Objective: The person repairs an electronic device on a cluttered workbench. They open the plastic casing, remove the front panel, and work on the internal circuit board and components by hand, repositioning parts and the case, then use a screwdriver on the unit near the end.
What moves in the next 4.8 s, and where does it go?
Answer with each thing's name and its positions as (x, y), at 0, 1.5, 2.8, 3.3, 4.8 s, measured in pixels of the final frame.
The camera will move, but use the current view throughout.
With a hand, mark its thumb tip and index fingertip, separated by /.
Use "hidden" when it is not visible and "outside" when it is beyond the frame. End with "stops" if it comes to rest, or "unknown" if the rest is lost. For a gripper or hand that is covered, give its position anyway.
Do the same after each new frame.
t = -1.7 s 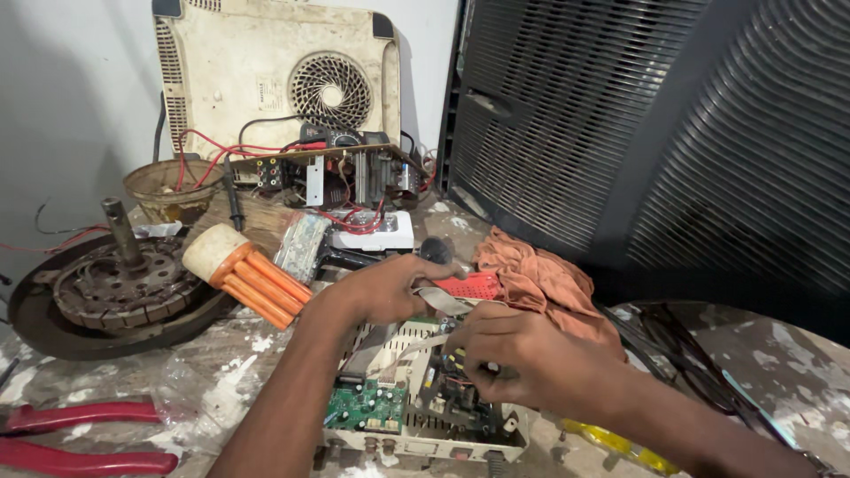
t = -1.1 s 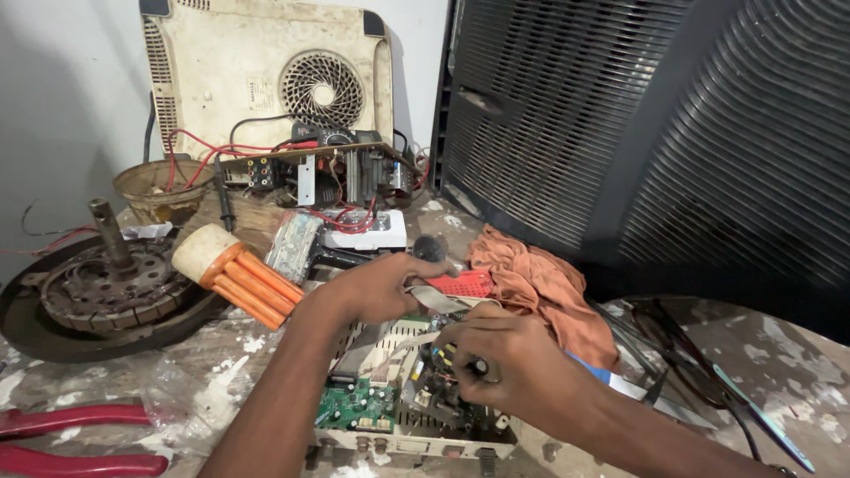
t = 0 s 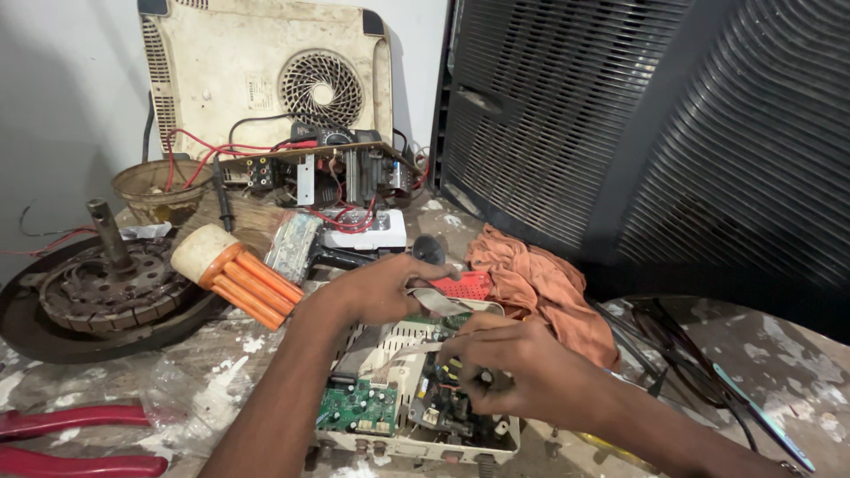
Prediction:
left hand: (426, 311)/(463, 275) (423, 313)/(449, 295) (420, 311)/(457, 283) (406, 310)/(465, 290) (411, 307)/(452, 277)
right hand: (477, 402)/(483, 385) (464, 352)/(454, 338) (451, 345)/(447, 334) (455, 339)/(438, 315) (443, 344)/(419, 315)

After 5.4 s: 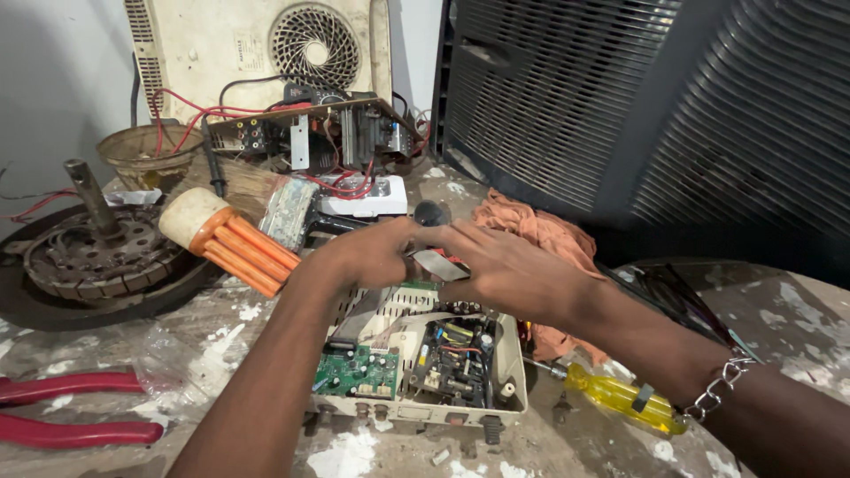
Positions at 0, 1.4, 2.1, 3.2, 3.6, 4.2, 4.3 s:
left hand: (416, 275)/(451, 254) (423, 282)/(463, 254) (420, 275)/(434, 254) (425, 280)/(446, 255) stops
right hand: (453, 307)/(429, 289) (459, 300)/(440, 288) (456, 308)/(444, 299) stops

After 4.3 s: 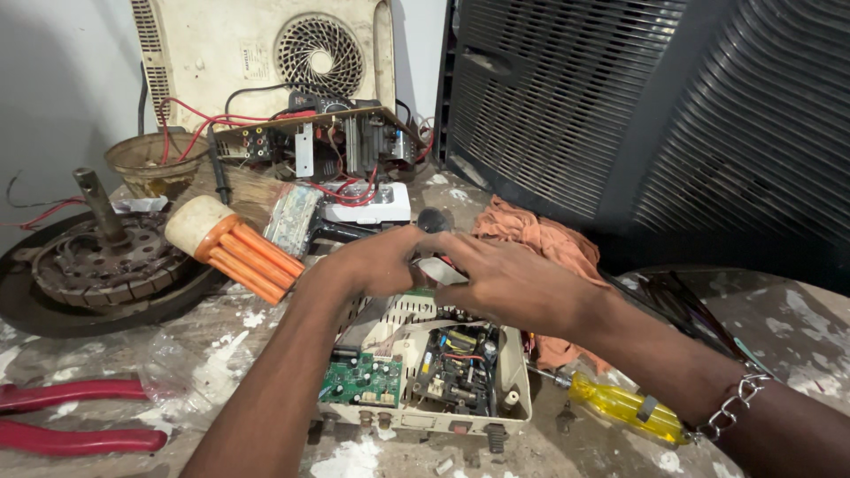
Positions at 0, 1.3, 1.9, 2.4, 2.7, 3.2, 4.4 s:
left hand: (420, 283)/(449, 260) (420, 277)/(466, 256) (424, 284)/(451, 264) (414, 280)/(457, 258) (408, 279)/(455, 262) (424, 284)/(453, 264) (430, 283)/(462, 261)
right hand: (459, 309)/(449, 304) (475, 308)/(436, 302) (466, 311)/(436, 301) (464, 310)/(437, 304) (471, 310)/(447, 304) (461, 311)/(436, 304) (515, 307)/(450, 299)

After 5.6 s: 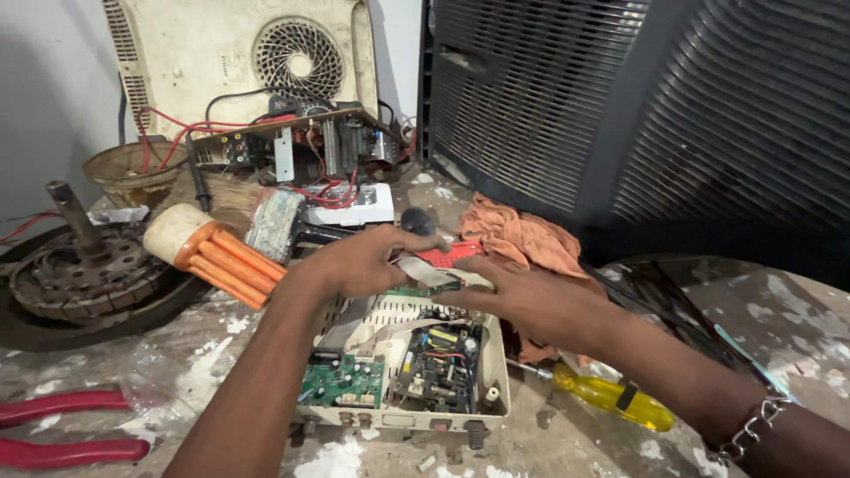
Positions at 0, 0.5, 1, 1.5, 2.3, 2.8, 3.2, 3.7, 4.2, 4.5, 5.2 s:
right hand: (532, 317)/(431, 298) (509, 339)/(435, 302) (496, 317)/(438, 298) (498, 311)/(435, 299) (489, 311)/(432, 299) (498, 316)/(443, 297) (492, 321)/(438, 295) (498, 314)/(437, 298) (507, 320)/(440, 294) (502, 312)/(435, 295) (501, 313)/(434, 296)

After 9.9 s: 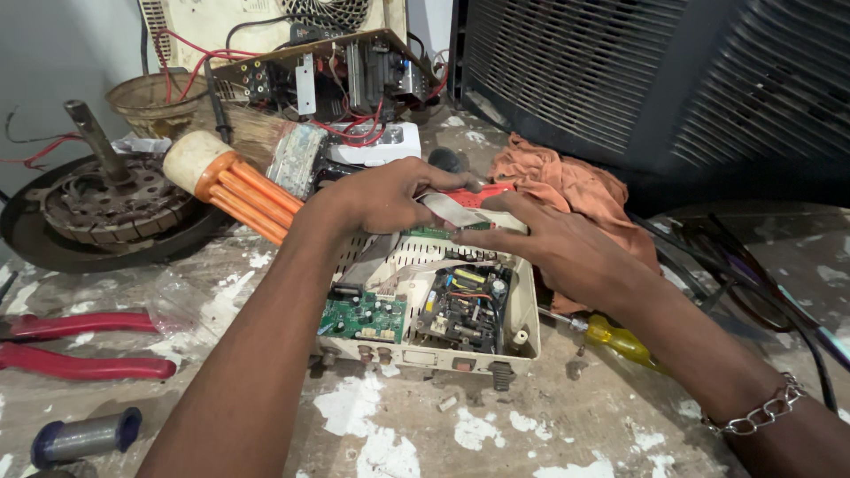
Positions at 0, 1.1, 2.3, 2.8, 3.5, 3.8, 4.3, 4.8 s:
yellow-handled screwdriver: (612, 339) (612, 339) (612, 339) (612, 339) (612, 339) (612, 339) (608, 329) (608, 305)
left hand: (438, 225)/(478, 180) (439, 225)/(475, 182) (438, 228)/(475, 184) (444, 230)/(475, 184) (434, 230)/(464, 199) (438, 251)/(445, 180) (553, 422)/(497, 344) (555, 376)/(538, 349)
right hand: (537, 258)/(457, 236) (523, 267)/(457, 239) (545, 264)/(462, 239) (549, 269)/(464, 238) (527, 232)/(503, 197) (553, 248)/(529, 209) (646, 370)/(633, 331) (656, 347)/(629, 309)

